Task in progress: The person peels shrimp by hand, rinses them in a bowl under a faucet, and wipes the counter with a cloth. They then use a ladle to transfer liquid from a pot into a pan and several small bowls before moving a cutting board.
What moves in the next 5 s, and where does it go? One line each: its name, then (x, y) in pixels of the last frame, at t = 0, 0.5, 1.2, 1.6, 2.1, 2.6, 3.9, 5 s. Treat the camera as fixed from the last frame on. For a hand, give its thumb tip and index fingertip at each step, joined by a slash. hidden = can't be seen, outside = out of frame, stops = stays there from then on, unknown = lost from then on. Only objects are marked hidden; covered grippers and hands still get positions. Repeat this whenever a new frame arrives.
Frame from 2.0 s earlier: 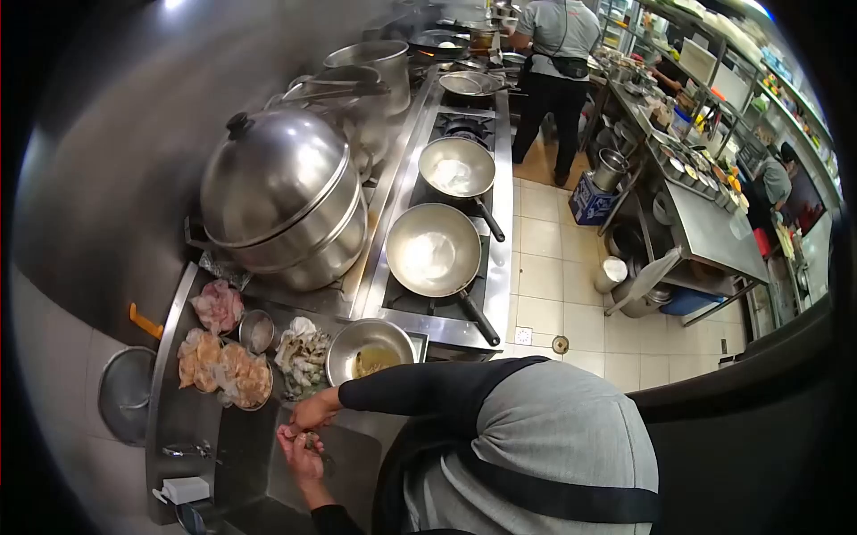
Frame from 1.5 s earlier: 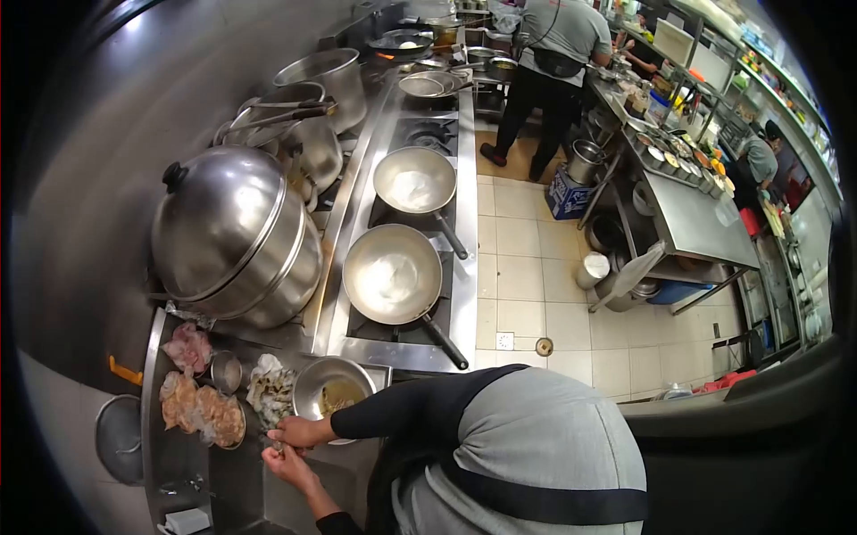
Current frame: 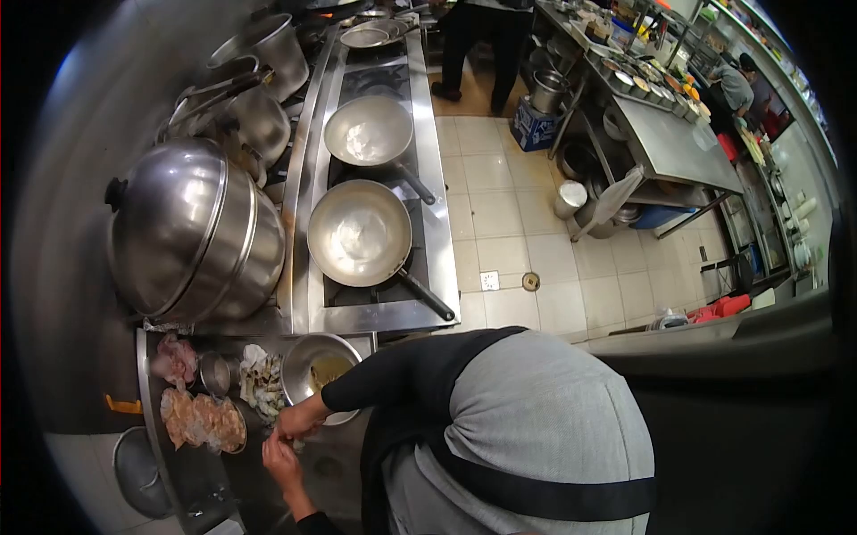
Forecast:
left hand: (280, 444)/(274, 434) (274, 443)/(265, 435) (266, 436)/(267, 434) (273, 431)/(270, 425) (277, 439)/(280, 433) (277, 443)/(288, 435) (249, 409)/(243, 401) (287, 411)/(289, 405)
right hand: (285, 437)/(293, 441) (271, 435)/(284, 438) (287, 425)/(288, 429) (272, 426)/(288, 424) (284, 439)/(288, 436) (285, 433)/(276, 438) (278, 382)/(282, 387) (321, 377)/(314, 374)

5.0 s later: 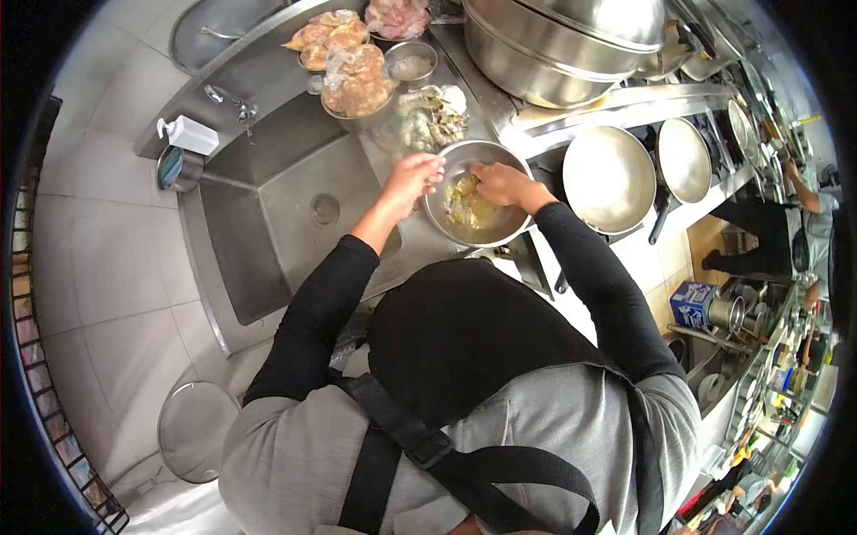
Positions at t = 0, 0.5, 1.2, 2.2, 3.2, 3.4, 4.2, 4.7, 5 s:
raw shrimp: (471, 185) (463, 161) (465, 151) (481, 166) (461, 166) (458, 158) (474, 166) hidden hidden
left hand: (436, 161)/(442, 161) (469, 167)/(469, 151) (466, 155)/(452, 159) (475, 163)/(478, 158) (462, 155)/(468, 162) (460, 143)/(462, 144) (467, 163)/(472, 156) (436, 119)/(444, 111) (425, 136)/(425, 133)
right hand: (482, 186)/(475, 175) (471, 152)/(475, 171) (485, 138)/(470, 150) (483, 159)/(485, 178) (491, 168)/(485, 155) (486, 171)/(482, 161) (482, 165)/(482, 161) (477, 140)/(475, 147) (459, 171)/(466, 169)

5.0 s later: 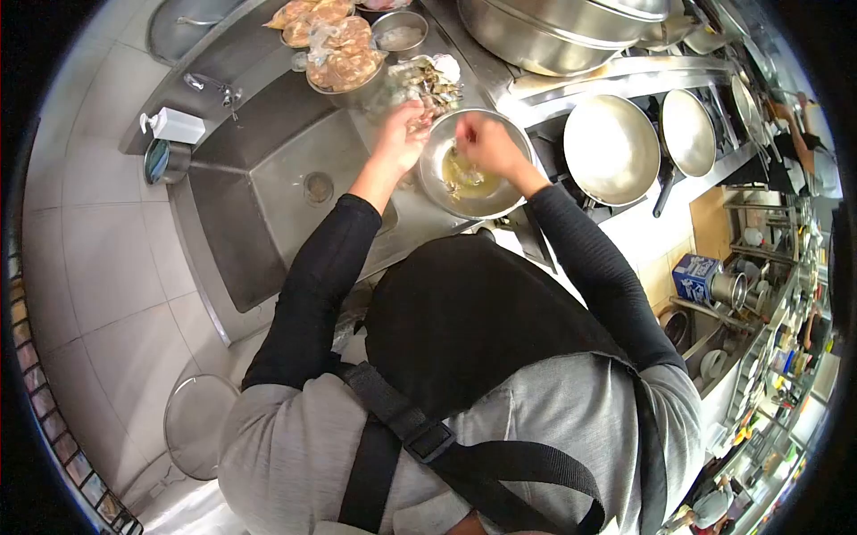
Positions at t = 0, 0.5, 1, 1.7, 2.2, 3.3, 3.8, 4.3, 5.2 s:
left hand: (417, 107)/(417, 104) (447, 136)/(448, 130) (462, 142)/(463, 136) (469, 157)/(465, 142) (474, 152)/(466, 142) (468, 147)/(463, 139) (470, 139)/(460, 131) (449, 139)/(445, 139) (483, 154)/(484, 147)
right hand: (455, 142)/(463, 140) (468, 173)/(479, 165) (479, 136)/(482, 132) (465, 151)/(467, 162) (467, 128)/(462, 147) (501, 117)/(486, 136) (486, 119)/(474, 132) (494, 124)/(486, 137) (483, 143)/(483, 168)

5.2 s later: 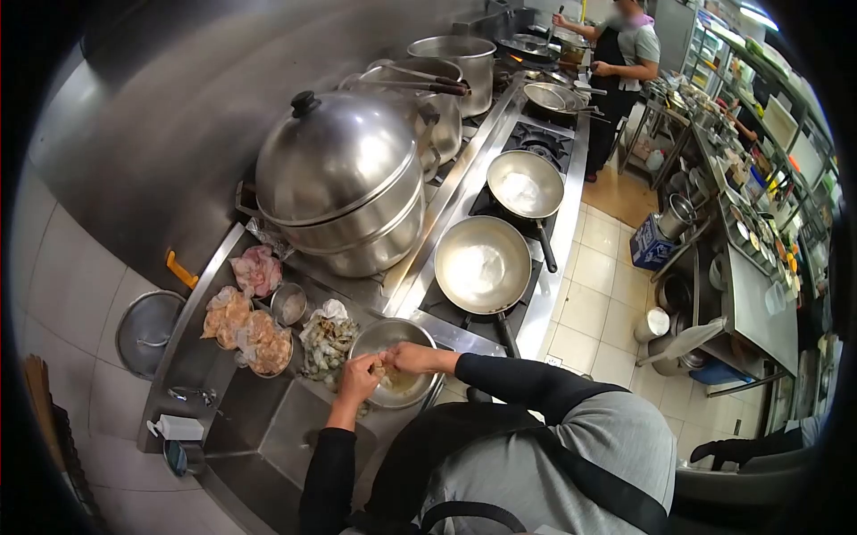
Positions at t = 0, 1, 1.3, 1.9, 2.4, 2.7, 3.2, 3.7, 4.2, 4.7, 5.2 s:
handful of shrimp shells: hidden hidden hidden hidden hidden (366, 360) (345, 375) (324, 390) (391, 531) hidden hidden
left hand: (383, 363)/(382, 356) (373, 360)/(372, 359) (367, 358)/(369, 355) (368, 365)/(375, 363) (356, 357)/(358, 352) (370, 357)/(370, 351) (326, 342)/(325, 335) (320, 377)/(318, 374) (392, 524)/(391, 524) outside (275, 480)/(264, 478)
right hand: (379, 355)/(394, 368) (379, 355)/(388, 366) (382, 362)/(383, 362) (391, 351)/(370, 352) (384, 356)/(381, 353) (380, 355)/(380, 352) (376, 341)/(378, 347) (328, 364)/(330, 361) (336, 375)/(333, 373) (385, 325)/(387, 318) (408, 339)/(412, 334)

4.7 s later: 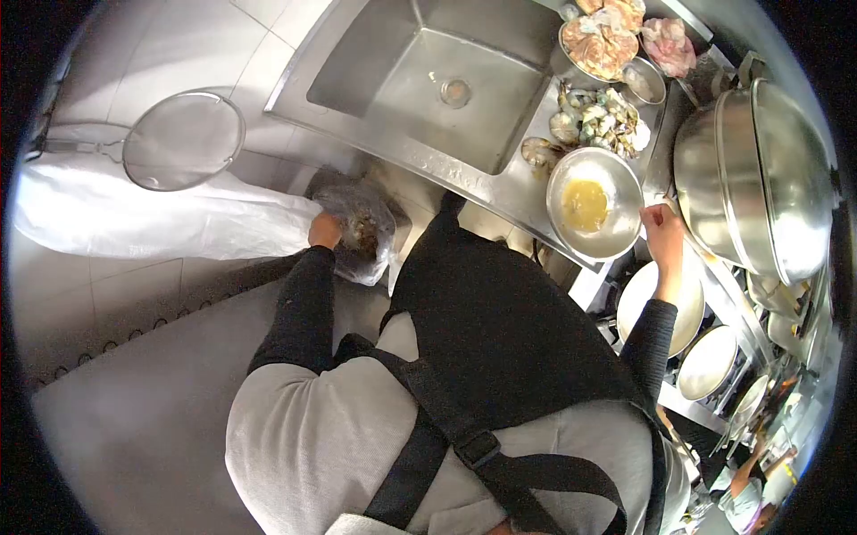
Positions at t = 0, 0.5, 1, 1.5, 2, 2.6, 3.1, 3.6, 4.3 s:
steel mixing bowl: (595, 203) (596, 205) (594, 129) (484, 26) (484, 42) (452, 58) (486, 100) (487, 107) (453, 80)
left hand: (335, 222)/(329, 223) (420, 50)/(418, 37) outside outside (476, 23)/(473, 25) (425, 63)/(424, 64) (452, 108)/(451, 105) (454, 116)/(450, 114) (426, 95)/(423, 95)
right hand: (645, 211)/(650, 213) (625, 233)/(626, 236) (634, 164)/(639, 168) (504, 40)/(519, 50) (582, 186)/(584, 182) (536, 107)/(537, 116) (582, 153)/(595, 148) (595, 150)/(612, 145) (539, 148)/(565, 141)

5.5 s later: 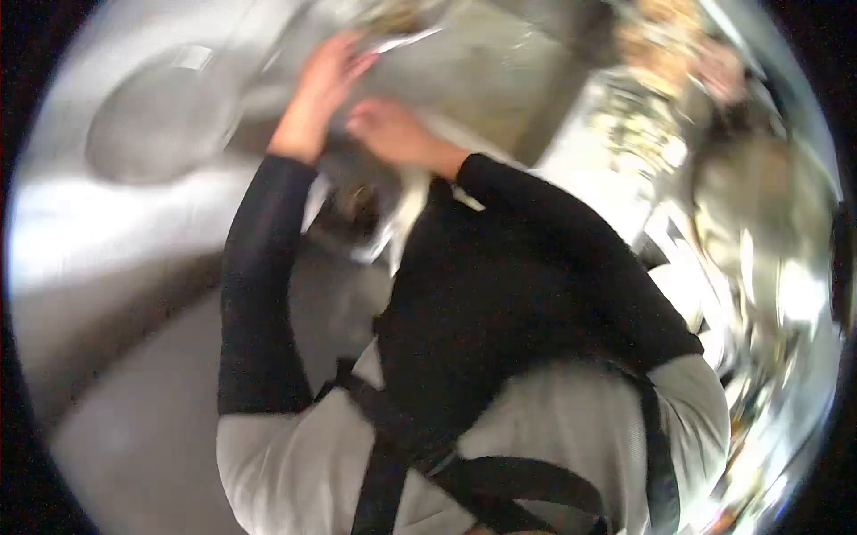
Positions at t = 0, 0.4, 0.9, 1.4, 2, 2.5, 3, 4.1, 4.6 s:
steel mixing bowl: (395, 16) (483, 59) (523, 79) (531, 74) (485, 35) (504, 37) (488, 55) (496, 55) (516, 84)
handful of peeled shrimp: hidden (634, 108) (657, 112) (639, 103) hidden hidden hidden hidden hidden
left hand: (355, 39)/(361, 38) (443, 77)/(439, 72) (484, 78)/(482, 77) (493, 78)/(489, 75) (445, 57)/(450, 56) (464, 45)/(468, 55) (449, 85)/(454, 81) (468, 82)/(459, 86) (477, 102)/(474, 103)
right hand: (358, 120)/(363, 117) (601, 134)/(605, 126) (637, 107)/(668, 110) (640, 98)/(645, 95) (571, 135)/(606, 134) (606, 165)/(609, 161) (608, 222)/(635, 205) (552, 118)/(573, 101) (627, 140)/(638, 125)

